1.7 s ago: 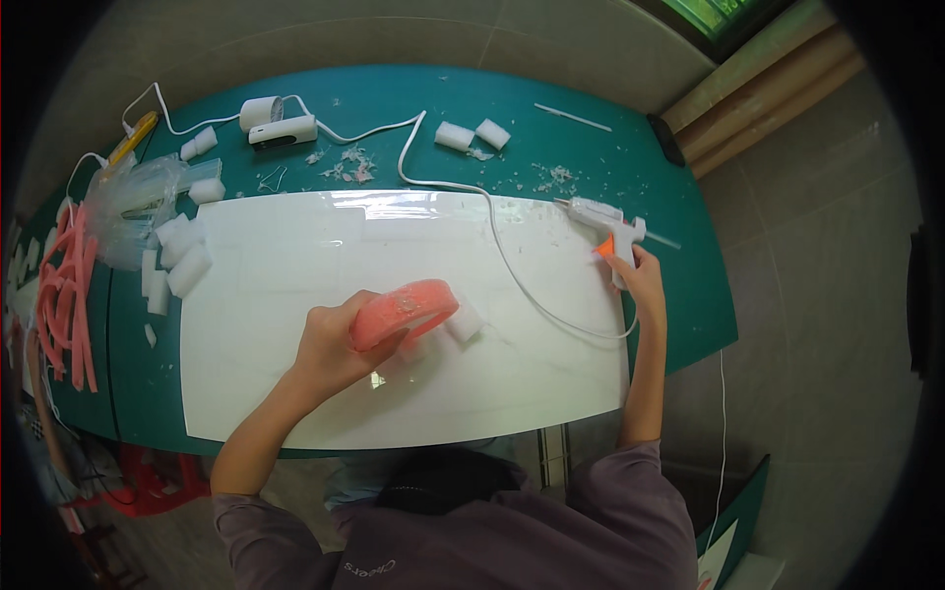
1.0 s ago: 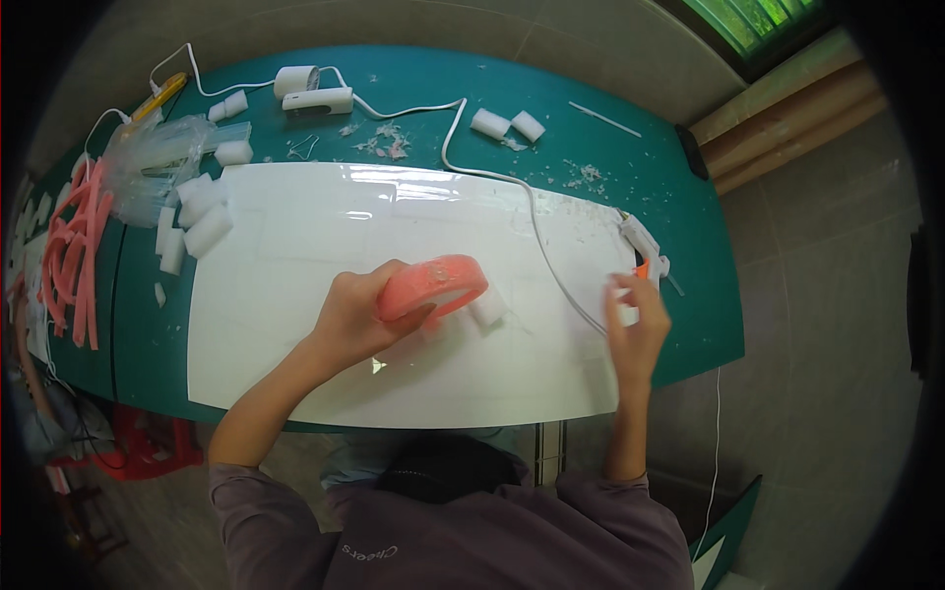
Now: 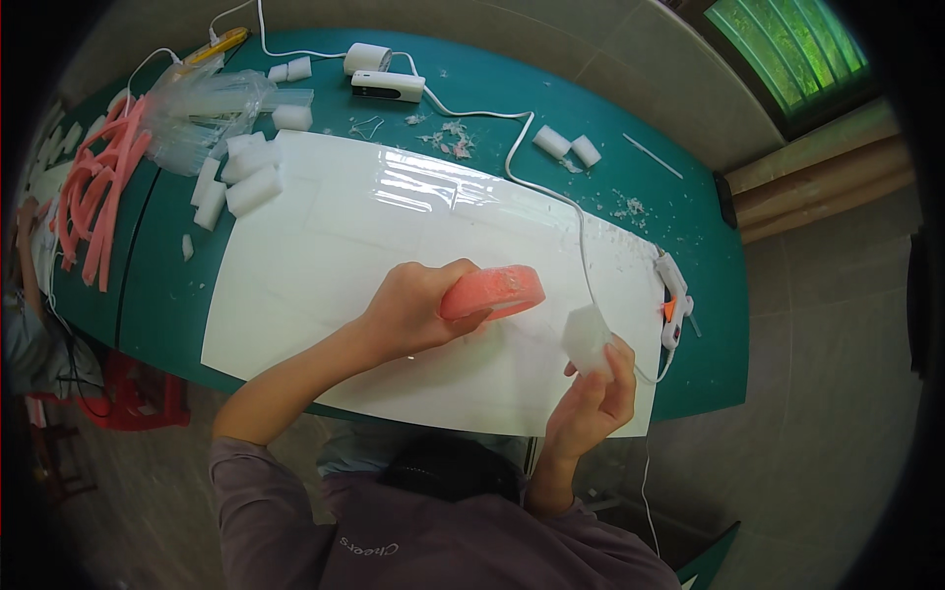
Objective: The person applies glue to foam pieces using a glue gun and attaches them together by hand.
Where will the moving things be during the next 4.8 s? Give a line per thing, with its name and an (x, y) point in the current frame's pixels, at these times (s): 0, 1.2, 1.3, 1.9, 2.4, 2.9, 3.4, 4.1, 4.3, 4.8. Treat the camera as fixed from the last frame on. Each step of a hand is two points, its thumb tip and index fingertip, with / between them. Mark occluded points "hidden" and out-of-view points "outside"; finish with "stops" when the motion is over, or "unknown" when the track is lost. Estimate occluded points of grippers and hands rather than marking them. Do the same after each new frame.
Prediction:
white foam block: (586, 339) (617, 307) (627, 315) (550, 352) (578, 328) (541, 290) (529, 304) (526, 302) (525, 302) (513, 306)
right hand: (586, 370)/(597, 346) (600, 331)/(643, 317) (619, 334)/(653, 312) (536, 367)/(559, 343) (555, 336)/(574, 323) (533, 302)/(548, 276) (529, 320)/(537, 284) (533, 333)/(530, 289) (531, 335)/(529, 289) (519, 342)/(520, 287)

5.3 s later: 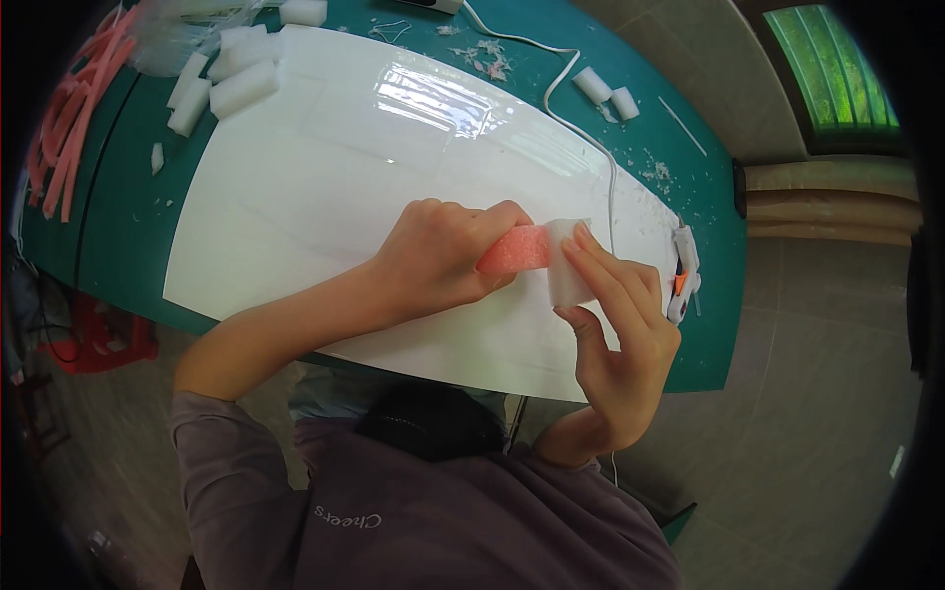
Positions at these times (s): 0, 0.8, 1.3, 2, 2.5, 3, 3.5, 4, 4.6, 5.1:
white foam block: (569, 263) (569, 256) (567, 257) (569, 258) (568, 257) (576, 258) (576, 262) (569, 266) (543, 248) (553, 248)
left hand: (515, 274)/(515, 229) (514, 271)/(516, 225) (512, 270)/(513, 228) (511, 268)/(522, 223) (503, 269)/(540, 189) (503, 270)/(539, 192) (513, 270)/(562, 224) (510, 270)/(564, 262) (500, 270)/(546, 244) (508, 266)/(550, 237)
right hand: (562, 310)/(571, 243) (567, 302)/(579, 238) (587, 279)/(578, 242) (584, 281)/(584, 241) (586, 279)/(615, 235) (578, 283)/(619, 261) (560, 299)/(622, 280) (541, 317)/(597, 243) (685, 408)/(699, 305) (518, 524)/(524, 407)

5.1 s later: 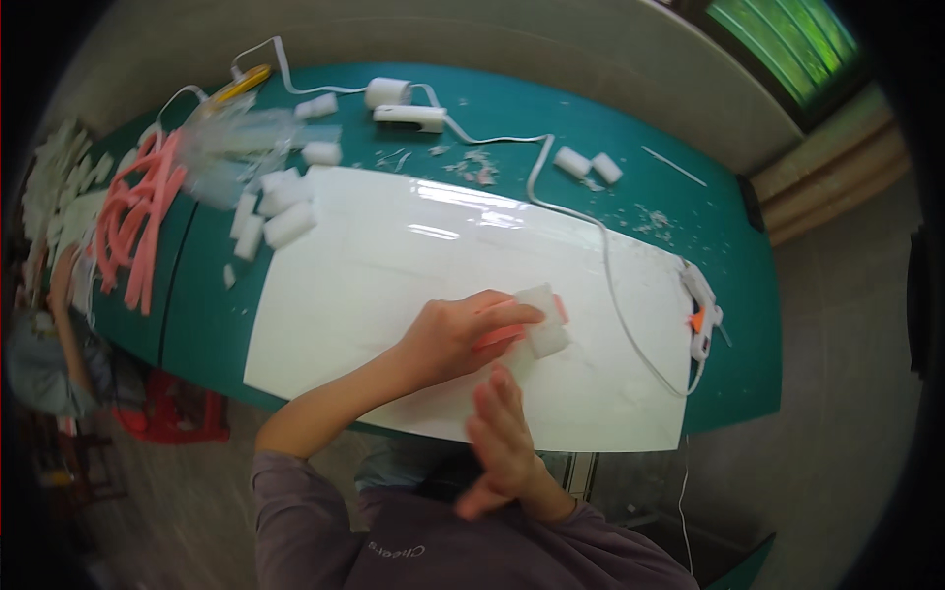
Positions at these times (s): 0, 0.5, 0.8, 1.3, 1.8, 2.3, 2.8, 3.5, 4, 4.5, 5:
white foam block: (542, 320) (561, 315) (563, 323) (563, 327) (562, 324) (564, 322) (565, 324) (564, 322) (562, 313) (555, 321) (544, 313)
left hand: (511, 341)/(534, 312) (525, 340)/(548, 316) (525, 343)/(553, 322) (525, 339)/(555, 326) (525, 341)/(552, 323) (521, 347)/(550, 323) (523, 347)/(552, 323) (523, 344)/(550, 322) (530, 340)/(548, 316) (518, 343)/(540, 319) (511, 342)/(535, 302)
right hand: (507, 538)/(479, 430) (378, 412)/(389, 358) (390, 403)/(390, 362) (394, 408)/(390, 374) (393, 406)/(389, 372) (387, 410)/(388, 370) (386, 407)/(391, 366) (376, 421)/(396, 370) (403, 419)/(391, 365) (526, 422)/(523, 407) (527, 343)/(550, 304)

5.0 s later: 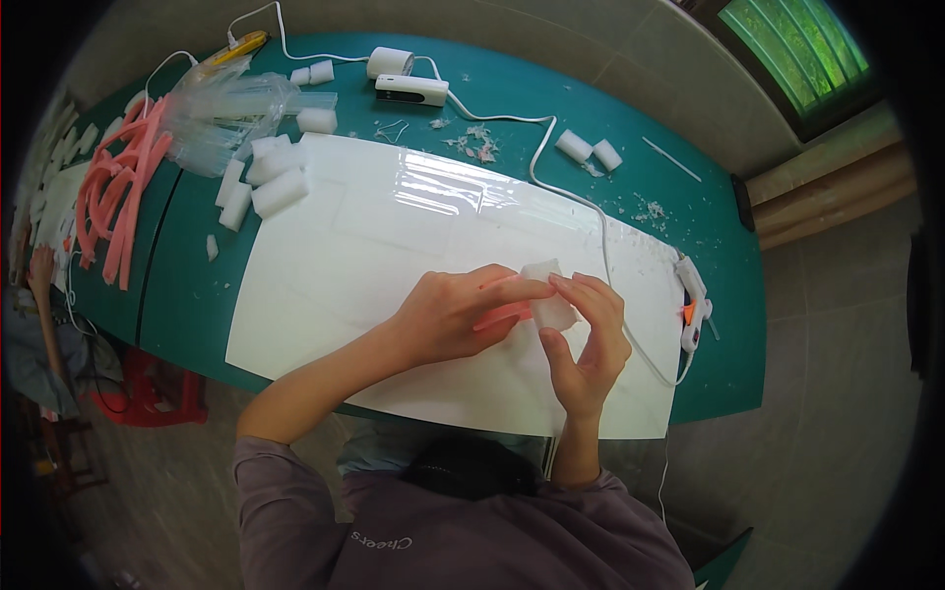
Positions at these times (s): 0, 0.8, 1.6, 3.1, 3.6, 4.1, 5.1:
left hand: (509, 324)/(540, 283) (447, 201)/(421, 124) (405, 221)/(381, 153) (287, 328)/(313, 366) (308, 349)/(334, 387) (313, 333)/(335, 371) (325, 323)/(331, 369)
right hand: (531, 325)/(557, 286) (534, 329)/(553, 299) (529, 342)/(547, 308) (549, 337)/(560, 301) stops

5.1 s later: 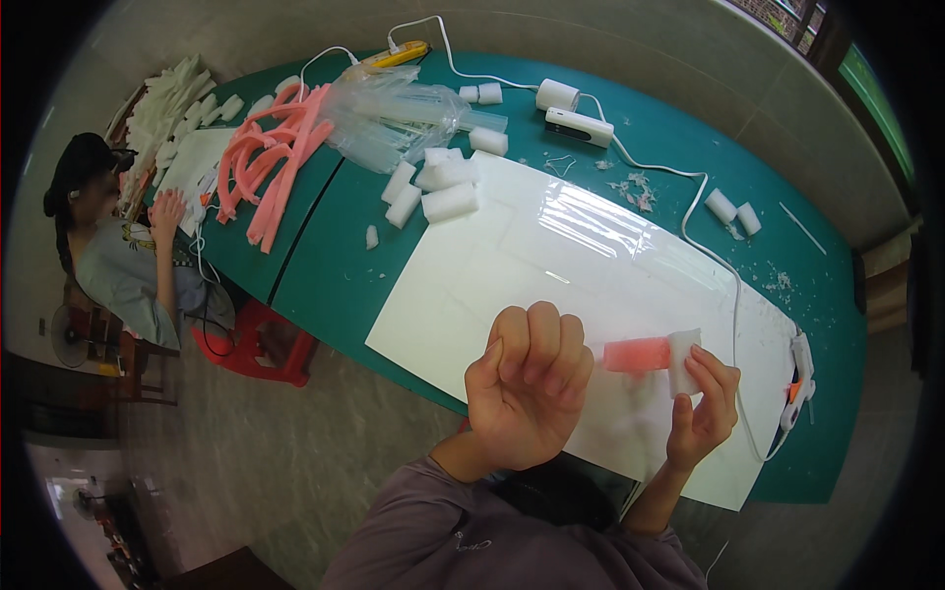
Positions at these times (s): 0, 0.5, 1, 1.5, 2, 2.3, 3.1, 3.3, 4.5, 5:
left hand: (508, 338)/(502, 378) (498, 322)/(509, 373) (475, 320)/(508, 369) (543, 372)/(557, 327) (531, 486)/(559, 439) (527, 479)/(558, 440) (520, 495)/(523, 460) (462, 469)/(462, 439) (499, 480)/(501, 481) (627, 389)/(629, 344)

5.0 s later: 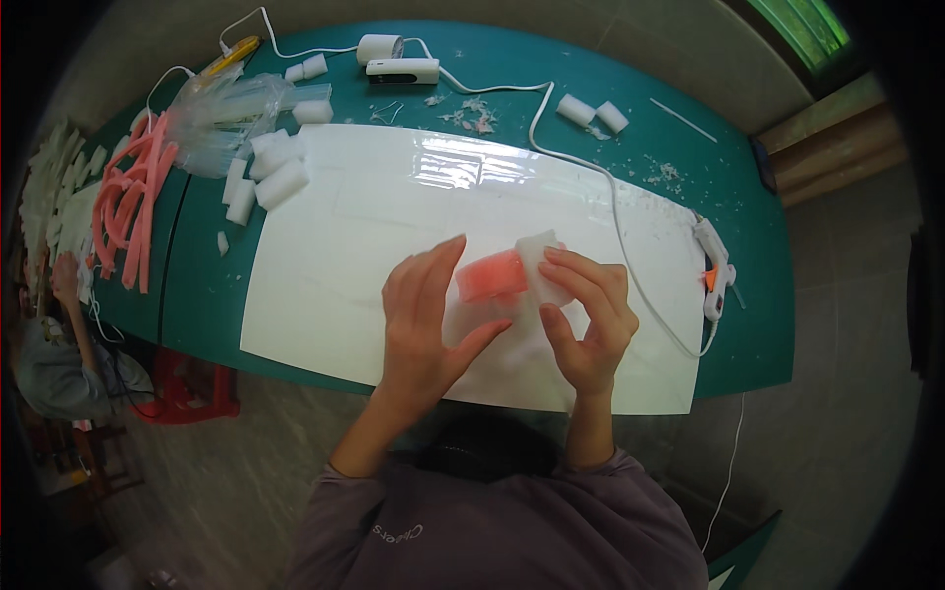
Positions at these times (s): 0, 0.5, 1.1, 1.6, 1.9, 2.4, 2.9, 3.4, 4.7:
pink foam ring with white centre: (498, 276) (497, 270) (454, 253) (570, 285) (702, 339) (775, 345) (772, 349) stops
white foam block: (545, 268) (546, 261) (508, 243) (567, 233) (736, 299) (795, 344) (790, 346) stops
left hand: (495, 318)/(476, 269) (501, 288)/(487, 261) (474, 269)/(462, 244) (577, 309)/(574, 257) (647, 374)/(648, 306) (564, 335)/(578, 315) (619, 481)/(635, 434) (379, 334)/(441, 327) (458, 466)/(471, 457)
right hand: (532, 304)/(544, 268) (539, 294)/(552, 260) (513, 289)/(529, 255) (669, 339)/(713, 293) (729, 359)/(747, 332) (798, 354)/(810, 358) (807, 394)/(830, 364) (431, 405)/(411, 399) (373, 453)/(359, 445)

